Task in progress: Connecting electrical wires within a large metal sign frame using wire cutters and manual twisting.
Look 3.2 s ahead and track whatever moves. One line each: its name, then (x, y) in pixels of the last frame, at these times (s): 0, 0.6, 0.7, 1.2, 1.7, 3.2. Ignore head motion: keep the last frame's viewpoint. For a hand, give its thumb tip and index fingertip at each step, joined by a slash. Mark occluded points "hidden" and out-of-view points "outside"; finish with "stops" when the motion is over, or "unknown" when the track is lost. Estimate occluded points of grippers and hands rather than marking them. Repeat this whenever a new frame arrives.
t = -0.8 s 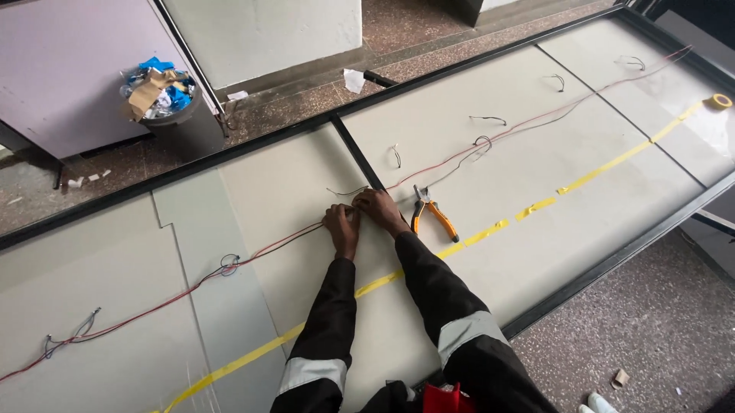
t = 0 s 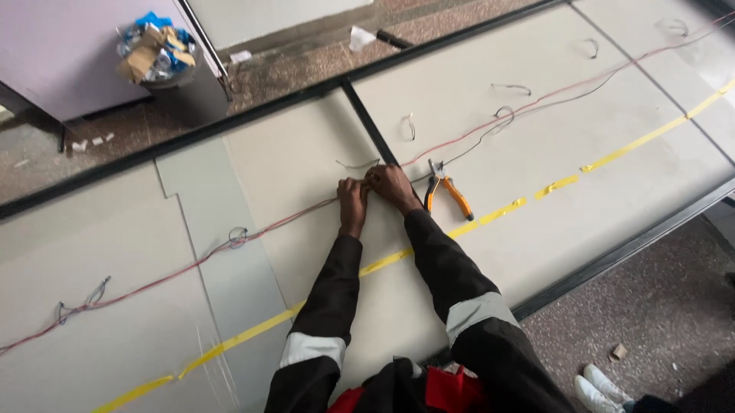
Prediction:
right hand: (367, 176)/(368, 175) (376, 198)/(375, 193) (370, 196)/(368, 191) (364, 194)/(369, 196) (371, 181)/(375, 180) (372, 187)/(371, 189)

